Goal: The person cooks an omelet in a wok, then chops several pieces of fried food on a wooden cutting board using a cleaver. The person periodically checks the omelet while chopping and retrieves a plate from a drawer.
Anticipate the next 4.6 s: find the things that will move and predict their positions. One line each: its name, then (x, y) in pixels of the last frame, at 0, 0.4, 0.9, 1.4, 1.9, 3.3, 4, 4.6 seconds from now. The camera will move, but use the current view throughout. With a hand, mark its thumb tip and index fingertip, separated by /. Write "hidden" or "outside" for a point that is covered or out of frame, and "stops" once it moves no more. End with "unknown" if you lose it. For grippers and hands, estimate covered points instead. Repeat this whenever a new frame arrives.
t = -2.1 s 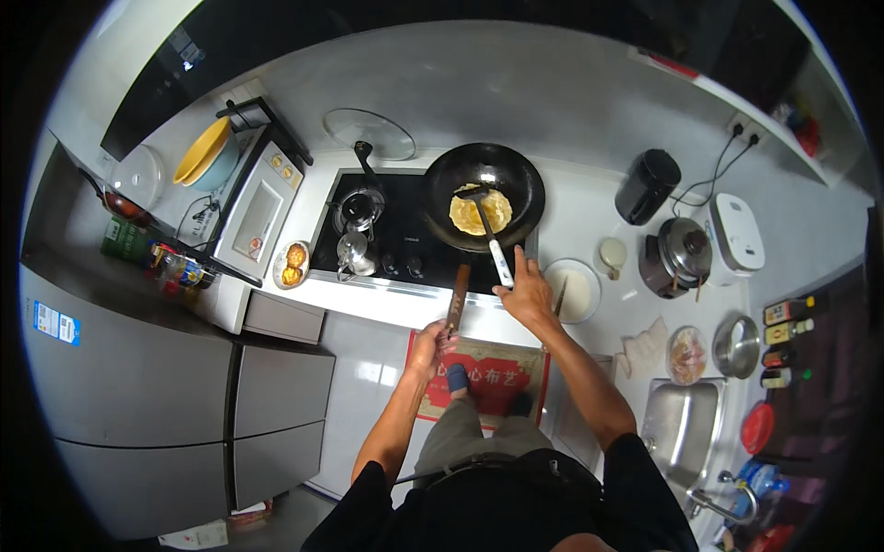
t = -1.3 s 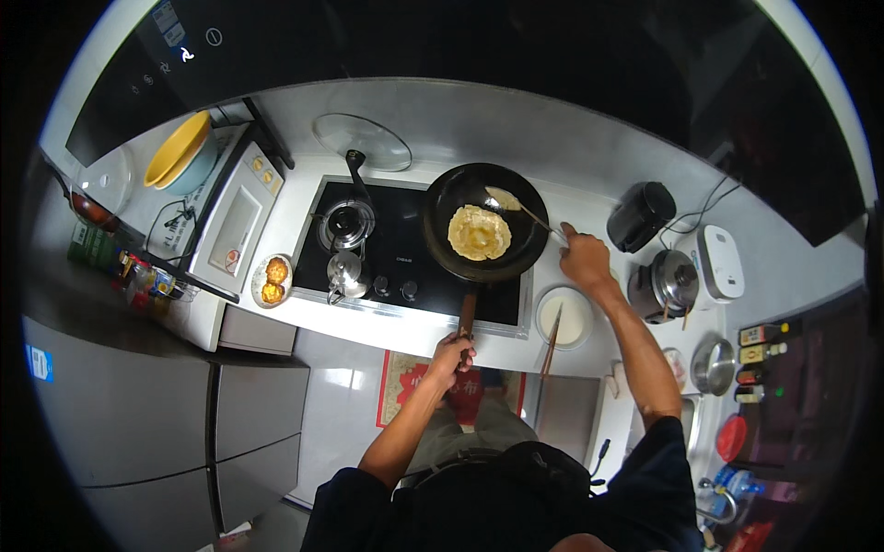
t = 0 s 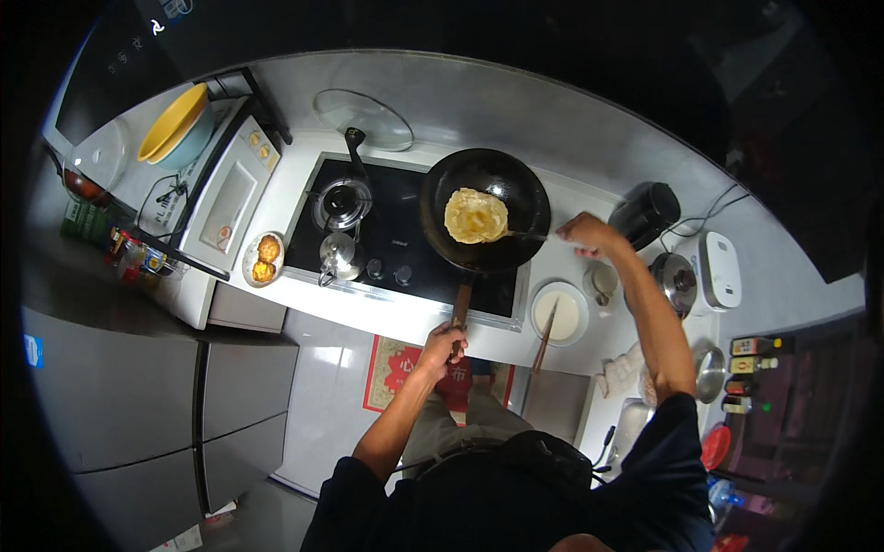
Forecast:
metal spatula with white handle: (525, 235) (501, 240) (507, 245) (515, 237) (513, 248) (528, 234) (518, 247) (482, 250)
yellow omelet: (475, 217) (467, 201) (482, 207) (478, 225) stops
left hand: (464, 334)/(462, 332) (464, 334)/(463, 332) (459, 335)/(461, 332) (459, 338)/(461, 334) (422, 386)/(424, 375) (424, 352)/(424, 342) (402, 345)/(404, 337) (407, 362)/(410, 358)
right hand: (562, 239)/(555, 237) (522, 261)/(522, 259) (522, 281)/(526, 270) (548, 302)/(548, 276) (544, 308)/(550, 288) (544, 277)/(551, 259) (535, 287)/(544, 273) (497, 305)/(507, 300)

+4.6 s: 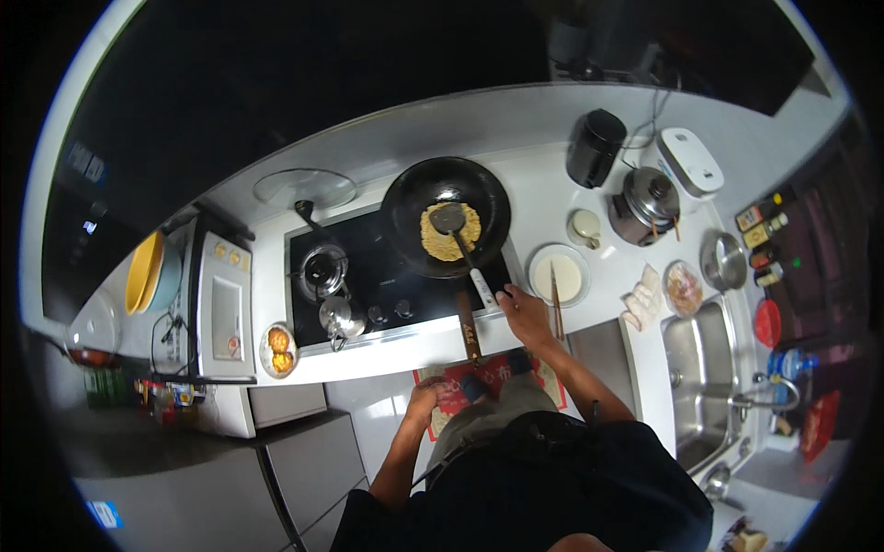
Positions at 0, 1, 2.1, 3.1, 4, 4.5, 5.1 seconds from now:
left hand: (445, 384)/(447, 379) (539, 397)/(537, 393) (524, 430)/(526, 423) (454, 428)/(457, 430) (437, 431)/(439, 432) (437, 431)/(440, 433) (441, 426)/(445, 428)
right hand: (498, 296)/(507, 286) (620, 307)/(630, 296) (585, 376)/(586, 375) (573, 399)/(575, 392) (626, 404)/(662, 378) stops

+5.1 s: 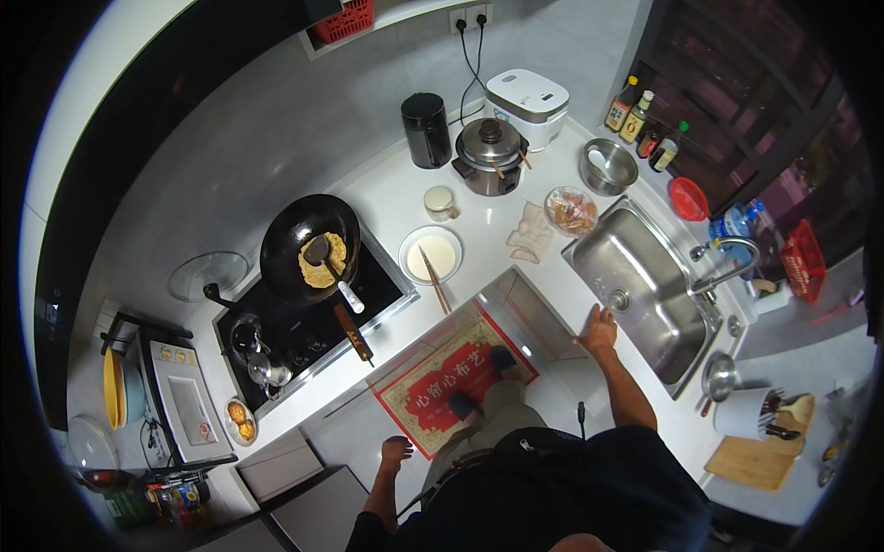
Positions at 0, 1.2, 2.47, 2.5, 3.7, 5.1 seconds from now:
wooden cutting board: (754, 460) (754, 460) (754, 460) (754, 460) (738, 440) (583, 346)
left hand: (403, 438)/(409, 438) (422, 434)/(424, 433) (483, 390)/(484, 387) (479, 390)/(480, 387) (597, 421)/(594, 418) (550, 392)/(552, 385)
right hand: (575, 344)/(600, 304) (573, 336)/(593, 307) (513, 306)/(511, 304) (512, 313)/(511, 312) (726, 456)/(728, 457) (624, 315)/(622, 297)

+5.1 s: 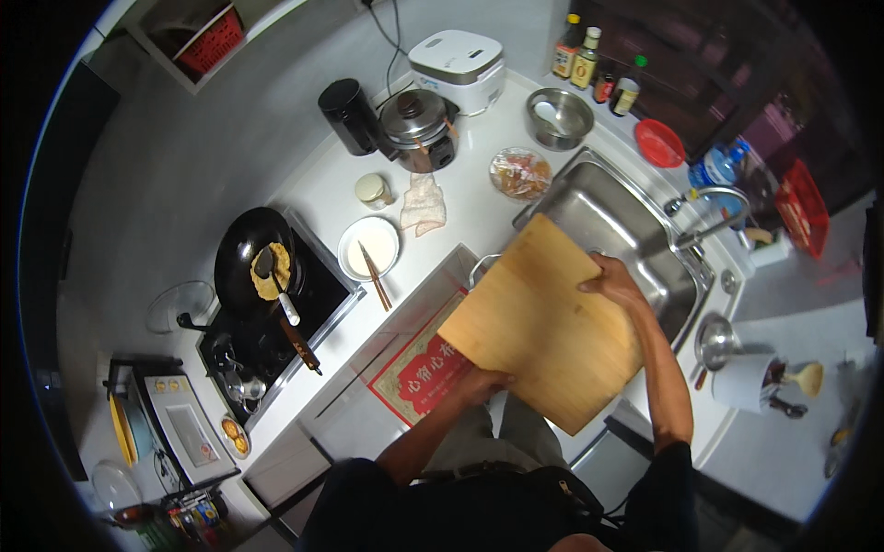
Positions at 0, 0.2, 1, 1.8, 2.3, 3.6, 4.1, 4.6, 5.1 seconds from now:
pale dishcloth: (423, 204) (423, 204) (467, 206) (482, 274) (621, 324) (615, 342) stops
wooden cutting board: (544, 323) (506, 313) (485, 290) (488, 281) (491, 272) stops
steel cleaver with dark handle: hidden hidden hidden hidden hidden (771, 397) (808, 389) (562, 278) (489, 266)
left hand: (510, 377)/(514, 368) (489, 378)/(489, 369) (486, 343)/(485, 336) (467, 327)/(479, 317) (466, 315)/(478, 303) (562, 363)/(566, 361) (623, 367)/(626, 369) (560, 301)/(570, 308) (507, 287)/(518, 289)
right hand: (582, 287)/(579, 265) (509, 255)/(507, 235) (479, 226)/(479, 211) (484, 304)/(482, 283) (609, 345)/(622, 328) (782, 393)/(776, 406) (809, 412)/(812, 413) (573, 374)/(569, 348) (536, 307)/(533, 296)

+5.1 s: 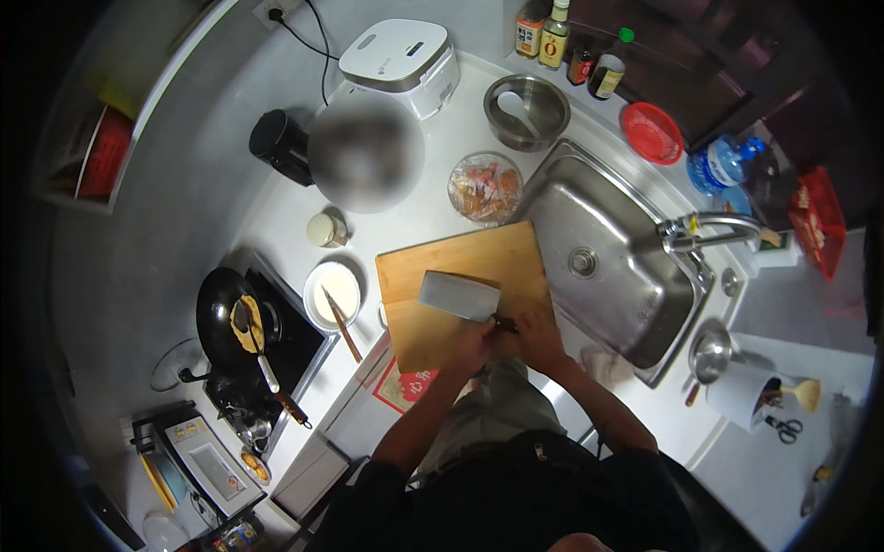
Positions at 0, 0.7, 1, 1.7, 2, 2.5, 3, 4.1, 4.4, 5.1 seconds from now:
clear plastic wrap: (485, 188) (490, 191) (486, 191) (476, 188) (484, 192) (471, 185) (464, 181) stops
left hand: (490, 317)/(501, 317) (469, 222)/(472, 220) (466, 222)/(471, 220) (454, 219)/(457, 221) (456, 222)/(459, 225) (459, 225)/(460, 227) (441, 218)/(439, 216) (441, 203)/(445, 211) (442, 204)/(447, 212) (448, 226)/(438, 219)
right hand: (520, 339)/(517, 327) (526, 203)/(520, 207) (527, 199)/(519, 201) (512, 201)/(507, 199) (524, 199)/(521, 200) (491, 167)/(489, 169) (487, 154)/(488, 156) (483, 197)/(490, 190) (480, 198)/(486, 190) (488, 206)/(495, 195)

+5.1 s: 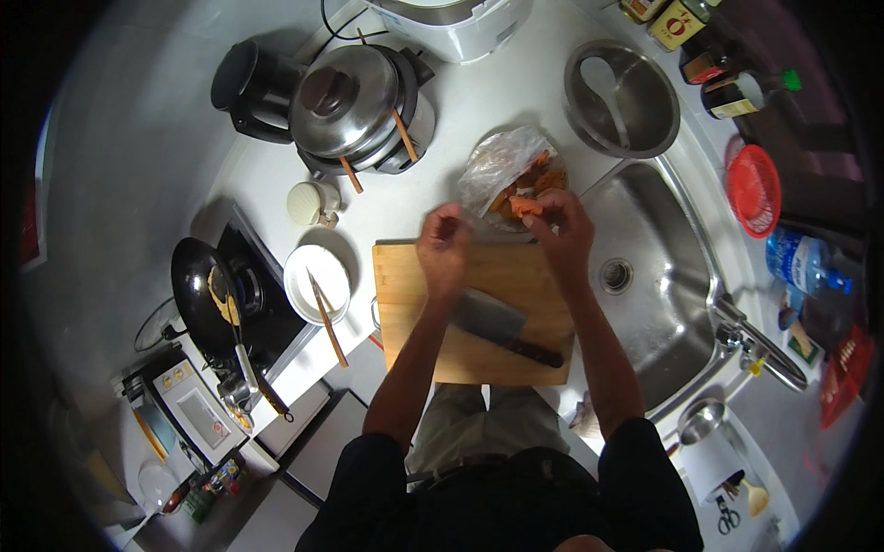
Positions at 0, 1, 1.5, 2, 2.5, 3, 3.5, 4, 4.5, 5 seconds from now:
steel cleaver with dark handle: (496, 322) (486, 309) (548, 294) (518, 307) (501, 319) (498, 313) (490, 301) (510, 318) (527, 313) (532, 314)
reddish fried sausage piece: (525, 206) (436, 324) (479, 296) (477, 298) (476, 300) (476, 298) (478, 296) (476, 299) stops
left hand: (467, 224)/(455, 210) (430, 330)/(427, 305) (484, 303)/(478, 290) (478, 305)/(479, 302) (480, 306)/(482, 300) (477, 305)/(484, 298) (480, 309)/(486, 296) (474, 309)/(476, 303) (464, 313)/(470, 298) (469, 310)/(475, 306)
right hand: (528, 217)/(541, 206) (522, 350)/(511, 325) (561, 343)/(565, 321) (544, 350)/(547, 343) (531, 358)/(540, 357) (529, 351)/(541, 354) (522, 342)/(532, 344) (538, 358)/(546, 358) (547, 359)/(556, 362) (549, 358)/(560, 362)

